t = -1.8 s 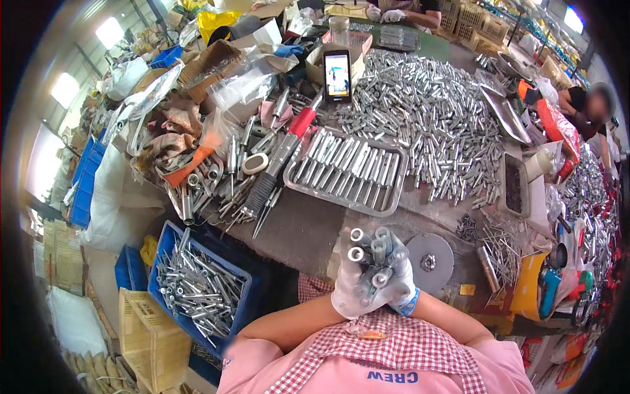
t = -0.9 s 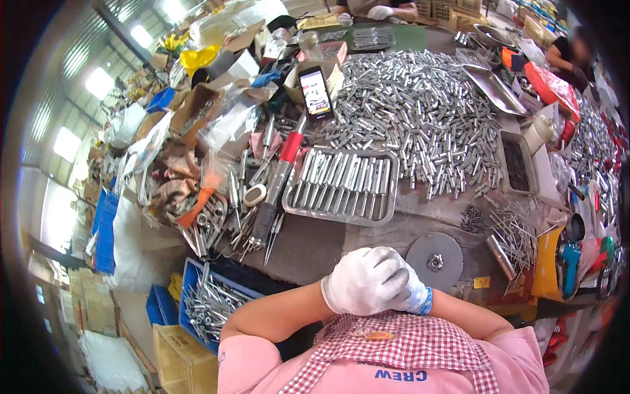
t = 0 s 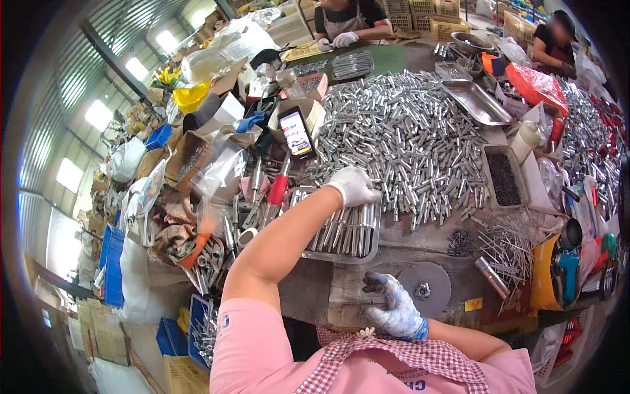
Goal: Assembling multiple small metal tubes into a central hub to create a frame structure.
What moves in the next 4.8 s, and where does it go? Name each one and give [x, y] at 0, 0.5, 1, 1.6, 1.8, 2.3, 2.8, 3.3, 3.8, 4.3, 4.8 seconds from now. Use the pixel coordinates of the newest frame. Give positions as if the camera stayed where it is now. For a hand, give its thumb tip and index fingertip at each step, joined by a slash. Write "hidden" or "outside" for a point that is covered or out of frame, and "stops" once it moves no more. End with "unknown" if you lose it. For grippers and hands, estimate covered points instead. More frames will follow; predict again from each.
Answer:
thin steel plunger pin: [262, 285] [262, 285] [262, 285] [263, 274] [263, 272] [289, 285] stops
thin steel plunger pin: [267, 278] [267, 278] [267, 278] [266, 272] [266, 271] [294, 281] stops
left hand: [378, 196]/[365, 195] [365, 186]/[351, 173] [368, 194]/[357, 172] [268, 290]/[265, 292] [261, 293]/[260, 295] [300, 300]/[297, 304] [236, 333]/[210, 342] [217, 338]/[211, 337] [197, 333]/[191, 325] [244, 343]/[235, 338] [205, 351]/[206, 343]
right hand: [366, 311]/[371, 277] [369, 308]/[368, 282] [371, 306]/[368, 286] [365, 323]/[358, 309] [380, 318]/[375, 303] [387, 322]/[376, 306] [364, 333]/[352, 323] [362, 336]/[351, 327] [362, 340]/[349, 331] [362, 342]/[348, 333] [350, 346]/[337, 326]

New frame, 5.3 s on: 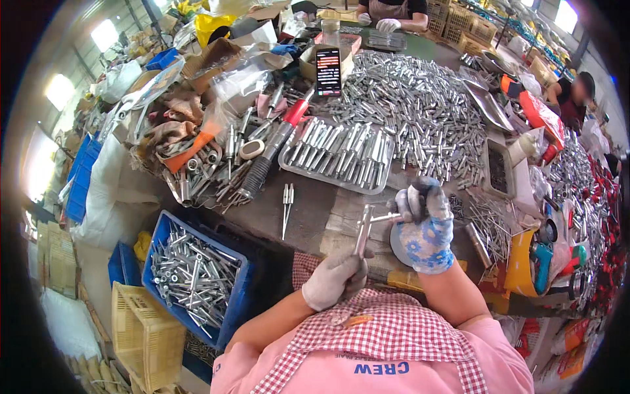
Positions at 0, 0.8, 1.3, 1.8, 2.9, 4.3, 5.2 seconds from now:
thin steel plunger pin: [285, 203] [285, 203] [285, 203] [285, 203] [285, 203] [323, 181] [343, 215]
slotted steel tube with narrow stem: [363, 234] [358, 219] [353, 240] [349, 274] [365, 223] [344, 241] [348, 245]
slotted steel tube with narrow stem: [396, 216] [375, 253] [388, 252] [383, 260] [379, 226] [362, 237] [365, 241]
left hand: [358, 254]/[371, 258] [359, 232]/[362, 216] [348, 250]/[342, 239] [333, 272]/[323, 265] [290, 196]/[277, 187] [324, 179]/[311, 149] [345, 227]/[340, 196]
right hand: [446, 194]/[420, 188] [365, 278]/[348, 252] [387, 256]/[382, 262] [403, 271]/[408, 262] [359, 237]/[359, 219] [354, 260]/[339, 242] [353, 263]/[340, 245]

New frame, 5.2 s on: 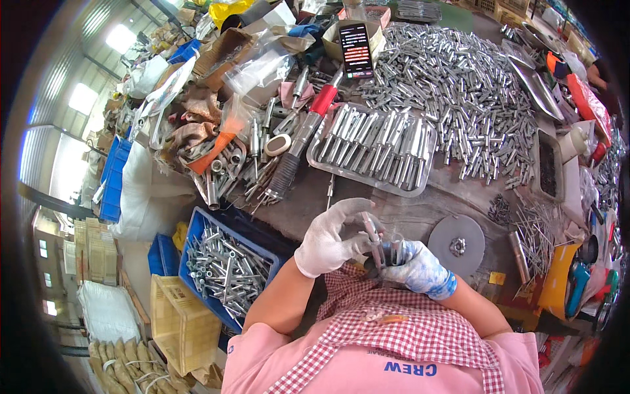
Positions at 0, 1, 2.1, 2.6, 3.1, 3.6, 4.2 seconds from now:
thin steel plunger pin: [331, 191] [326, 196] [381, 217] [385, 219] hidden hidden hidden
slotted steel tube with narrow stem: [378, 255] [382, 251] [373, 265] [375, 265] [385, 256] [346, 187] [359, 133]
slotted steel tube with narrow stem: [397, 251] [401, 248] [389, 259] [392, 257] [398, 255] [365, 183] [371, 137]
left hand: [373, 245]/[370, 205] [338, 193]/[319, 183] [393, 233]/[386, 195] [396, 233]/[391, 196] [397, 254]/[373, 196] [373, 147]/[362, 147] [388, 117]/[380, 117]
right hand: [382, 274]/[370, 254] [383, 267]/[372, 249] [380, 285]/[362, 261] [382, 284]/[364, 261] [382, 279]/[368, 262] [392, 264]/[381, 218] [399, 249]/[382, 230]

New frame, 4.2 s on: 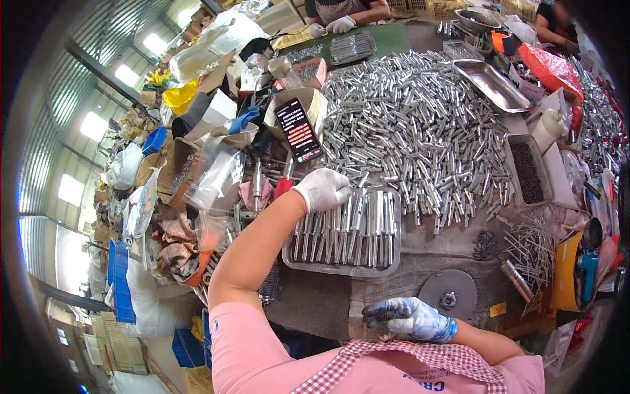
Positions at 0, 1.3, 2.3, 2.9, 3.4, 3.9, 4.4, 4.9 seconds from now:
steel tube assembly with plunger: hidden hidden hidden hidden hidden [327, 234] [328, 237] [390, 284]
left hand: [348, 193]/[340, 194] [335, 227]/[341, 193] [335, 234]/[331, 190] [324, 241]/[308, 222] [325, 243]/[321, 231] [330, 254]/[317, 241] [325, 258]/[318, 249] [374, 308]/[377, 294]
right hand: [386, 327]/[368, 312] [385, 324]/[370, 316] [384, 320]/[370, 316] [383, 320]/[370, 315] [382, 319]/[369, 313] [381, 319]/[369, 314] [381, 318]/[368, 315] [395, 302]/[384, 290]

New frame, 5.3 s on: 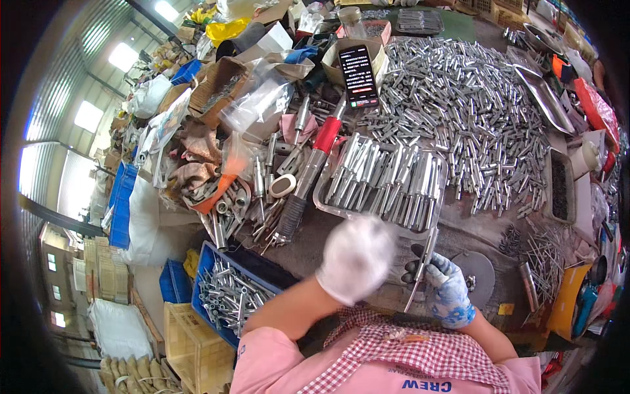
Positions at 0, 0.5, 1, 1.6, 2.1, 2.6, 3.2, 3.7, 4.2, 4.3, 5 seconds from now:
steel tube assembly with plunger: [423, 264] [422, 261] [420, 267] [419, 271] [419, 273] [418, 270] [419, 312] [427, 332] stops
left hand: [387, 248]/[389, 236] [362, 206]/[362, 200] [363, 202]/[362, 201] [367, 192]/[365, 191] [366, 191]/[364, 185] [362, 188]/[363, 183] [384, 271]/[388, 261] [404, 319]/[401, 310] [398, 310]/[403, 311] stops
right hand: [427, 265]/[417, 253] [427, 268]/[413, 256] [427, 276]/[410, 255] [428, 283]/[408, 259] [428, 284]/[409, 261] [427, 285]/[407, 261] [430, 323]/[408, 303] [442, 339]/[418, 329] stops

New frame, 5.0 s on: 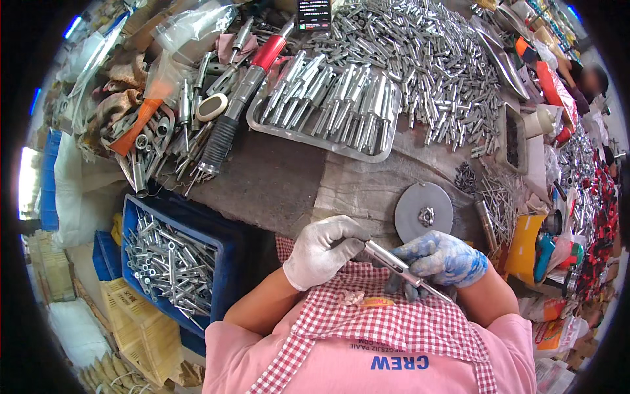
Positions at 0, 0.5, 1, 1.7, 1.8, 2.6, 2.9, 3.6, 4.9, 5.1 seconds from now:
steel tube assembly with plunger: [397, 264] [393, 264] [393, 266] [394, 268] [394, 268] [389, 266] [389, 264] [388, 259] [367, 256] [368, 256]
left hand: [362, 243]/[365, 240] [359, 239]/[363, 240] [362, 240]/[363, 242] [363, 245]/[360, 245] [363, 246]/[361, 246] [356, 241]/[353, 237] [354, 239]/[350, 233] [355, 236]/[354, 231] [357, 258]/[365, 250] [355, 258]/[362, 252]
right hand: [415, 273]/[384, 263] [411, 270]/[383, 260] [413, 277]/[384, 263] [412, 282]/[384, 265] [411, 282]/[384, 267] [403, 279]/[377, 265] [407, 274]/[379, 260] [405, 271]/[380, 256] [374, 265]/[355, 251] [376, 265]/[355, 252]

